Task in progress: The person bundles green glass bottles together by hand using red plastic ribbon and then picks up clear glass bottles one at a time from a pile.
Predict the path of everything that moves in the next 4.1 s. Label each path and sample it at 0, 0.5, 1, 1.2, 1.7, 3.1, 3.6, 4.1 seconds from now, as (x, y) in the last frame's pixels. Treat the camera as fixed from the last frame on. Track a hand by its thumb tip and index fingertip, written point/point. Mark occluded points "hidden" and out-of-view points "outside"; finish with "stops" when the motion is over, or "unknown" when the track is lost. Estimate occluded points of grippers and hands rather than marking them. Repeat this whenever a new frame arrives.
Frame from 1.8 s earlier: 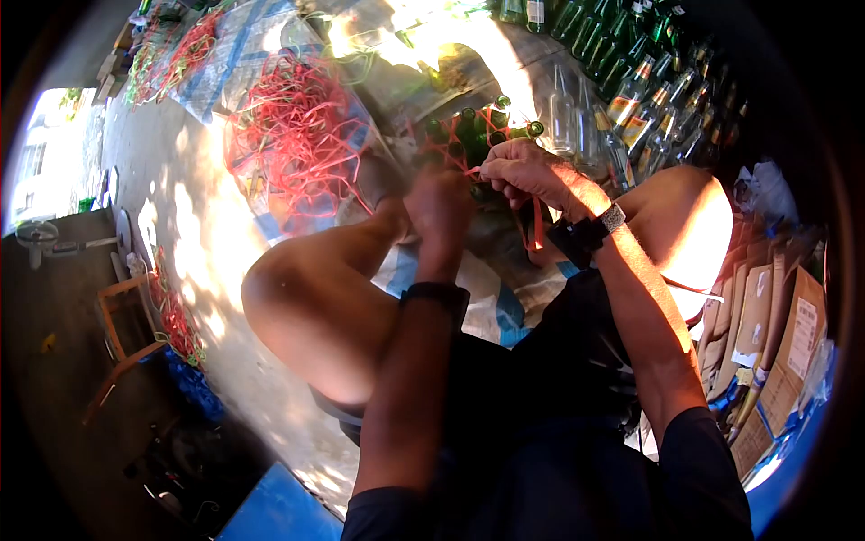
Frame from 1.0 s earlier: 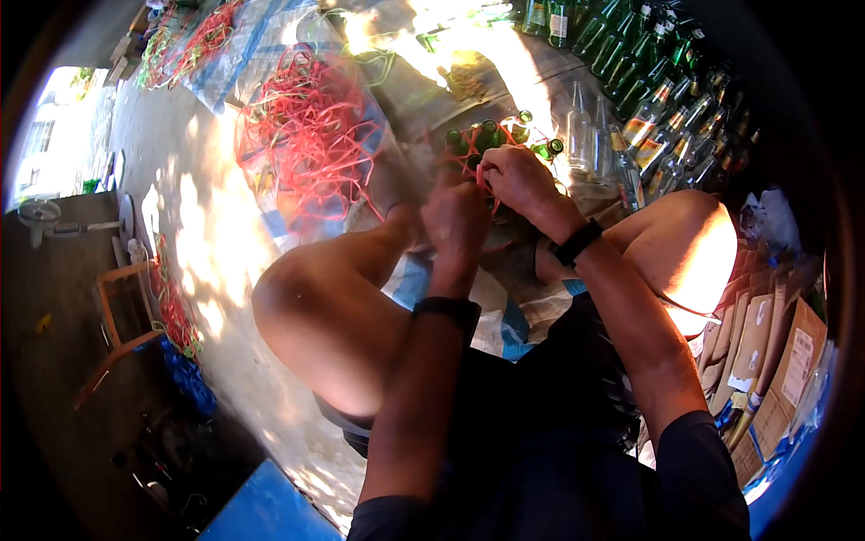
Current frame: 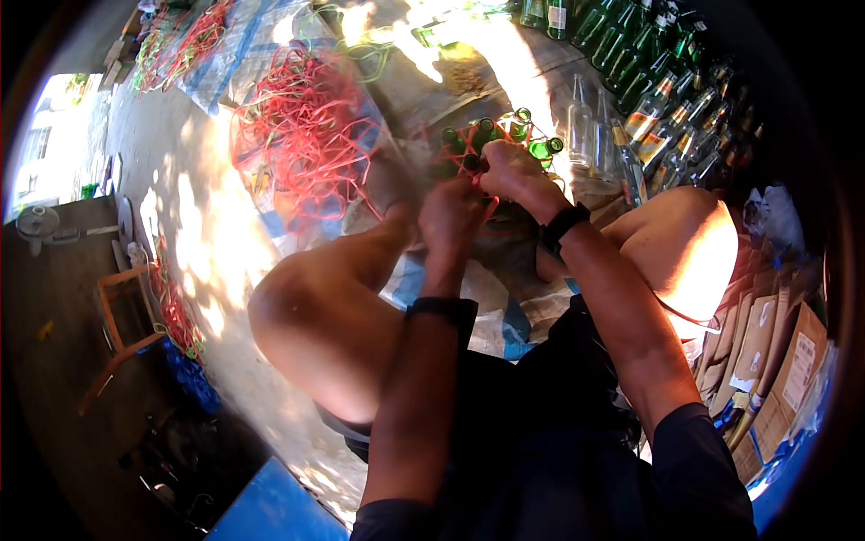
left hand: (487, 198)/(479, 193) (475, 188)/(475, 189) (482, 179)/(481, 190) (484, 182)/(480, 181) (469, 183)/(472, 180) stops
right hand: (479, 175)/(491, 164) (479, 178)/(486, 161) (491, 179)/(489, 170) (492, 182)/(495, 178) (485, 188)/(487, 188) (483, 178)/(488, 180) (485, 179)/(489, 180) (487, 183)/(494, 185)

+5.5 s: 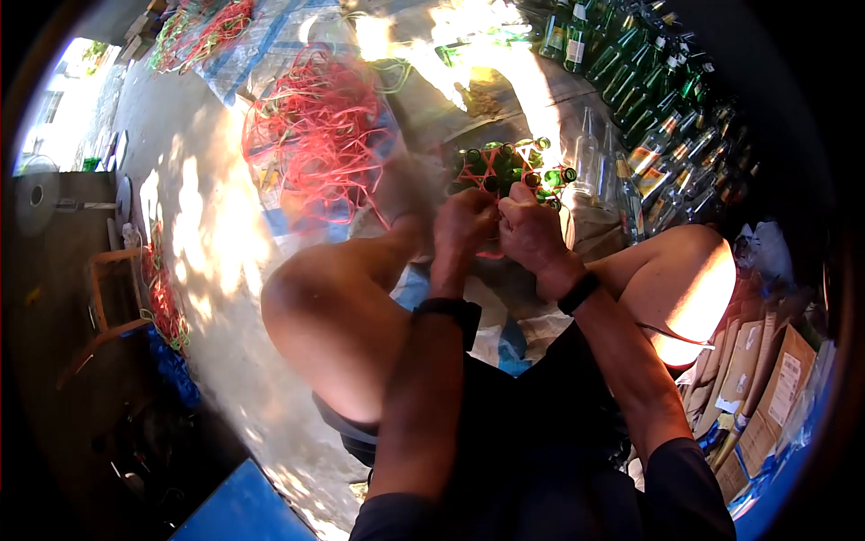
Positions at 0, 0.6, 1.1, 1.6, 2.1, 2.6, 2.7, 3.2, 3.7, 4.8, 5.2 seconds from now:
bundle of green glass bottles: (511, 173) (511, 173) (511, 173) (511, 173) (511, 173) (511, 173) (511, 173) (511, 173) (511, 173) (523, 188) (526, 186)
red plastic ribbon: (496, 197) (504, 215) (504, 220) (506, 221) (507, 215) (508, 215) (508, 215) (508, 217) (517, 217) (533, 214) (534, 211)
left hand: (494, 206)/(492, 199) (497, 205)/(495, 202) (498, 199)/(491, 197) (496, 199)/(491, 194) (493, 194)/(488, 195) (492, 192)/(486, 195) (495, 191)/(484, 193) (492, 192)/(484, 192) (503, 189)/(487, 188) (516, 187)/(555, 172) (523, 188)/(554, 177)
right hand: (507, 212)/(510, 212) (513, 235)/(516, 235) (512, 253)/(512, 242) (503, 260)/(501, 240) (499, 239)/(510, 247) (498, 235)/(506, 251) (496, 239)/(504, 249) (501, 251)/(504, 245) (526, 269)/(534, 255) (694, 305)/(716, 283) (677, 296)/(708, 271)

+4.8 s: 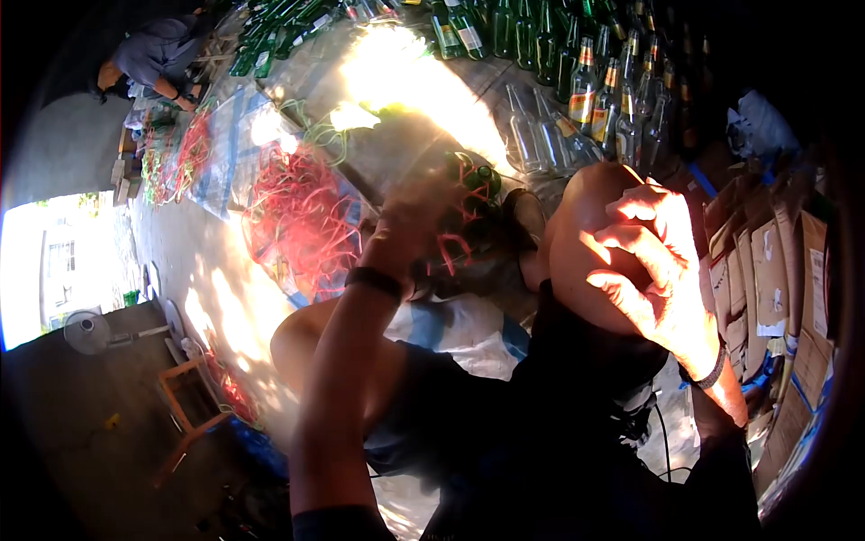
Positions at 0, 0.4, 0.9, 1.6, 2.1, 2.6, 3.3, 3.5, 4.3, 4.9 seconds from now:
bundle of green glass bottles: (457, 206) (461, 200) (469, 199) (455, 199) (452, 196) (454, 196) (332, 212) (294, 243) (314, 366) (357, 416)
red plastic ribbon: (457, 233) (460, 227) (467, 226) (448, 223) (446, 216) (455, 206) (318, 213) (263, 240) (280, 376) (334, 423)
left hand: (433, 216)/(459, 186) (440, 214)/(466, 188) (452, 218)/(470, 180) (448, 208)/(473, 178) (433, 199)/(462, 171) (438, 199)/(454, 169) (313, 213)/(305, 168) (263, 245)/(246, 205) (282, 374)/(261, 358) (333, 426)/(310, 415)
right hand: (606, 273)/(617, 238) (577, 272)/(590, 233) (582, 270)/(593, 228) (556, 266)/(562, 225) (555, 262)/(567, 227) (556, 264)/(565, 233) (553, 266)/(554, 233) (541, 260)/(540, 227) (552, 248)/(537, 221) (535, 253)/(511, 231)

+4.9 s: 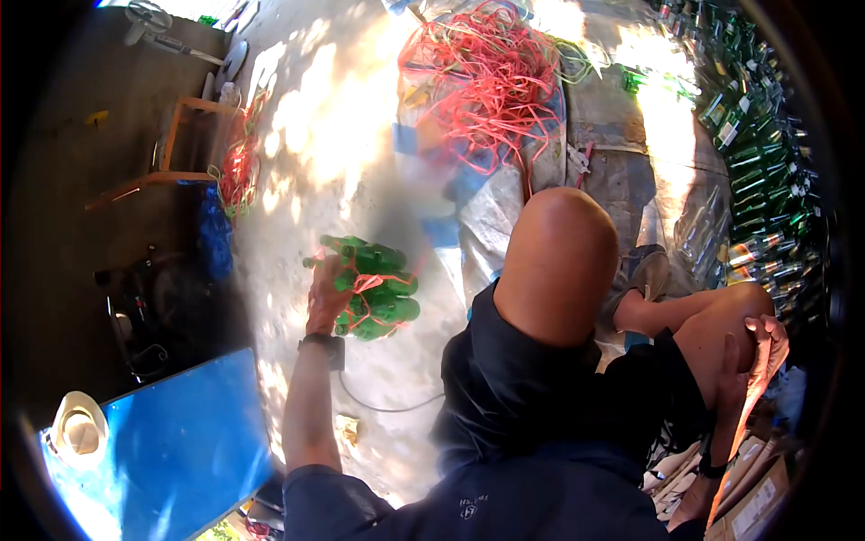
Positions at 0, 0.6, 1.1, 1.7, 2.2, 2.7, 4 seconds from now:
bundle of green glass bottles: (368, 287) (385, 296) (367, 292) (344, 286) stops
red plastic ribbon: (368, 284) (382, 296) (372, 298) (334, 296) stops
left hand: (355, 283)/(340, 252) (368, 296)/(347, 271) (374, 311)/(348, 273) (386, 282)/(374, 244) (620, 316)/(616, 297) (562, 225)/(555, 218) (581, 220)/(566, 211)
right hand: (739, 335)/(753, 316) (741, 349)/(755, 331) (765, 354)/(778, 344) (698, 350)/(701, 346) (702, 341)/(704, 340) (702, 304)/(702, 299) (714, 211)/(722, 210)

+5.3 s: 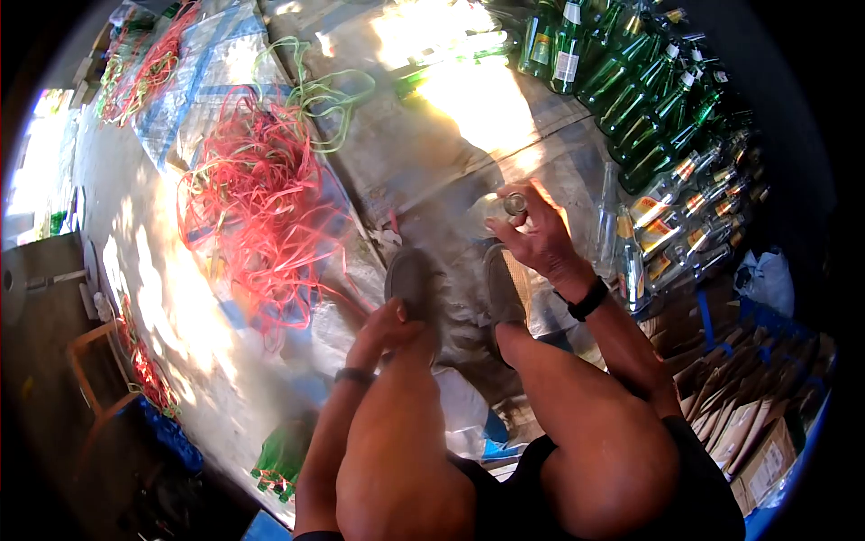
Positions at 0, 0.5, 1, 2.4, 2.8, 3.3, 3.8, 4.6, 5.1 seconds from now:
clear glass bottle: (507, 212) (473, 236) (458, 203) (452, 169) (454, 175) (455, 175) (469, 174) stops
clear glass bottle: (607, 230) (607, 230) (607, 230) (607, 230) (607, 230) (607, 230) (607, 230) (600, 232) (579, 228)
left hand: (420, 327)/(400, 314) (331, 363)/(335, 341) unknown
right hand: (493, 220)/(502, 194) (468, 232)/(471, 209) (457, 200)/(459, 176) (456, 148)/(462, 138) (434, 165)/(444, 148) (445, 170)/(446, 148) (528, 179)/(528, 164) (593, 193)/(602, 185) (557, 206)/(566, 192)

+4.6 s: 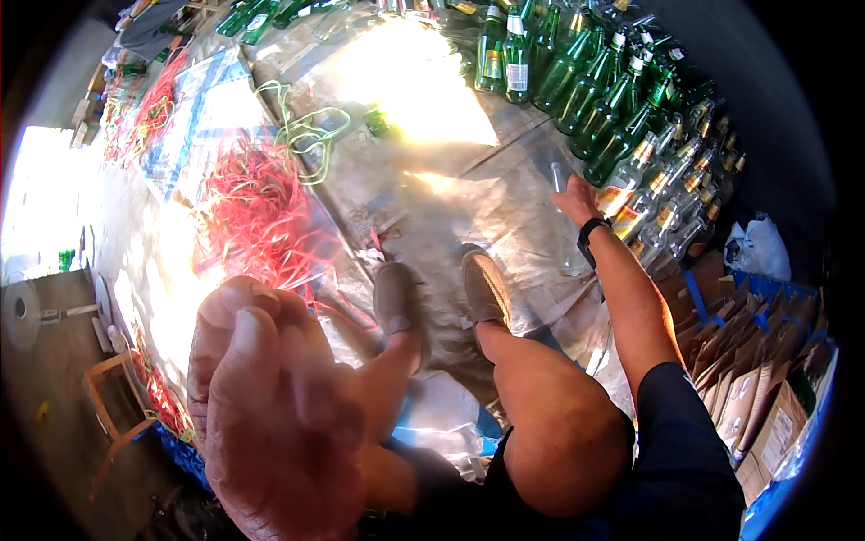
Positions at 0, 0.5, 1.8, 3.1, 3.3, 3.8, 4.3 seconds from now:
clear glass bottle: (569, 227) (543, 225) (460, 182) (450, 178) (448, 187) stops
left hand: (238, 308)/(269, 293) (275, 321)/(295, 299) (237, 323)/(264, 307) (266, 300)/(291, 281) (272, 308)/(298, 287) (293, 316)/(313, 282) (319, 301)/(337, 269)
right hand: (558, 191)/(568, 182) (522, 208)/(530, 194) (454, 171)/(456, 144) (469, 185)/(475, 157) (512, 204)/(511, 184) (632, 255)/(636, 253) (688, 215)/(702, 212)

